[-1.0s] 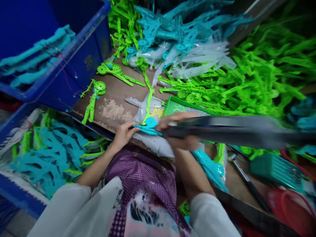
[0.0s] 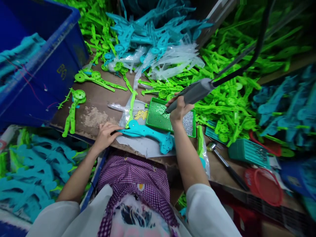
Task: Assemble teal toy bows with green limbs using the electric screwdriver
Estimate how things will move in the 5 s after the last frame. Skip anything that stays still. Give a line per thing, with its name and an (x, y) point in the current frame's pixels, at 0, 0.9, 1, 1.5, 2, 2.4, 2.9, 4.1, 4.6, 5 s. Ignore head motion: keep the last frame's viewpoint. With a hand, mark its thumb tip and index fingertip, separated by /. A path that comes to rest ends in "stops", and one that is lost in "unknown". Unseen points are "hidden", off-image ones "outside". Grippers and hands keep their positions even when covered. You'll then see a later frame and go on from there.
grey electric screwdriver: (192, 94) (171, 124) (158, 121) (142, 122) (145, 117) (240, 131) (201, 93) (230, 118) (173, 114) (161, 119)
left hand: (122, 133)/(123, 129) (123, 134)/(124, 130) (123, 135)/(124, 131) (122, 133)/(122, 133) (122, 134)/(122, 130) (126, 141)/(126, 143) (154, 129)/(153, 117) (141, 138)/(143, 128) (143, 139)/(144, 128) (143, 138)/(140, 130)
right hand: (181, 95)/(174, 97) (151, 137)/(143, 122) (139, 135)/(133, 120) (124, 135)/(123, 129) (132, 126)/(130, 119) (213, 134)/(195, 121) (189, 96)/(183, 98) (205, 121)/(185, 109) (159, 123)/(148, 115) (143, 126)/(145, 127)

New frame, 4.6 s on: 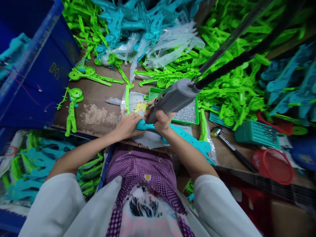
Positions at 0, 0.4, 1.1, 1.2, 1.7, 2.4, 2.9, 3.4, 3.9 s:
grey electric screwdriver: (171, 101) (160, 109) (199, 70) (191, 78) (196, 75) (243, 84) (176, 109) (178, 106) (204, 80)
right hand: (157, 112)/(146, 106) (142, 117)/(144, 119) (190, 76)/(178, 83) (184, 82)/(173, 89) (187, 80)/(174, 83) (210, 101)/(183, 90) (155, 122)/(150, 120) (163, 113)/(157, 107) (196, 83)/(181, 85)

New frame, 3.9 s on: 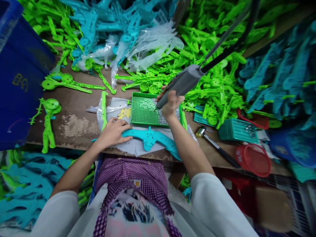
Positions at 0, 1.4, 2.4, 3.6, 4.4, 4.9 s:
grey electric screwdriver: (181, 86) (199, 127) (235, 135) (179, 82) (186, 81) (213, 138)
teal toy bow with green limbs: (149, 138) (145, 139) (147, 139) (142, 138) stops
left hand: (132, 137)/(132, 129) (135, 139)/(138, 132) (160, 142)/(160, 140) (130, 138)/(135, 131) stops
right hand: (173, 90)/(161, 91) (187, 141)/(174, 125) (221, 154)/(184, 128) (172, 86)/(163, 88) (182, 84)/(169, 85) (197, 153)/(176, 129)

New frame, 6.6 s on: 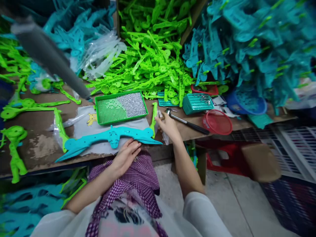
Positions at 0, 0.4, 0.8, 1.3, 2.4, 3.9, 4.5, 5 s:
grey electric screwdriver: (52, 59) (57, 61) (63, 63) (69, 65) (123, 81) (122, 77) (135, 67) (162, 109)
teal toy bow with green limbs: (114, 136) (105, 136) (105, 134) (102, 135) stops
left hand: (138, 143)/(135, 139) (146, 137)/(141, 136) (144, 134)/(140, 135) (141, 133)/(138, 134) (139, 133)/(136, 133) stops
right hand: (155, 117)/(159, 113) (160, 118)/(162, 120) (161, 115)/(164, 115) (73, 81)/(74, 78) (110, 85)/(110, 91) (109, 82)/(109, 90) (122, 77)/(117, 83) (151, 120)/(141, 114)

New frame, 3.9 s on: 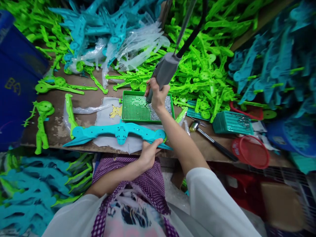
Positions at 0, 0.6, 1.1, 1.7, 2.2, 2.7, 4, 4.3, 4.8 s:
grey electric screwdriver: (163, 74) (191, 67) (234, 131) (231, 141) (229, 140) (225, 139) (221, 135) (216, 131) (204, 131)
right hand: (151, 77)/(145, 85) (177, 75)/(160, 81) (210, 140)/(186, 125) (200, 150)/(180, 130) (199, 149)/(181, 129) (195, 147)/(179, 129) (191, 143)/(174, 127) (186, 141)/(171, 127) (181, 139)/(169, 128)

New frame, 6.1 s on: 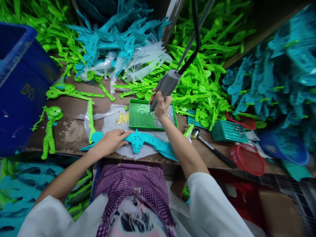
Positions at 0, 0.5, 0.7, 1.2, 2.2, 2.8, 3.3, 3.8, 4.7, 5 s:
grey electric screwdriver: (165, 88) (166, 89) (172, 88) (218, 135) (174, 87) (164, 88) (220, 95) (247, 179) (229, 160) hidden
right hand: (157, 92)/(151, 94) (158, 93)/(152, 96) (166, 90)/(156, 91) (201, 146)/(181, 130) (167, 97)/(157, 101) (160, 92)/(150, 95) (209, 111)/(179, 103) (237, 192)/(204, 158) (227, 176)/(200, 153) unknown

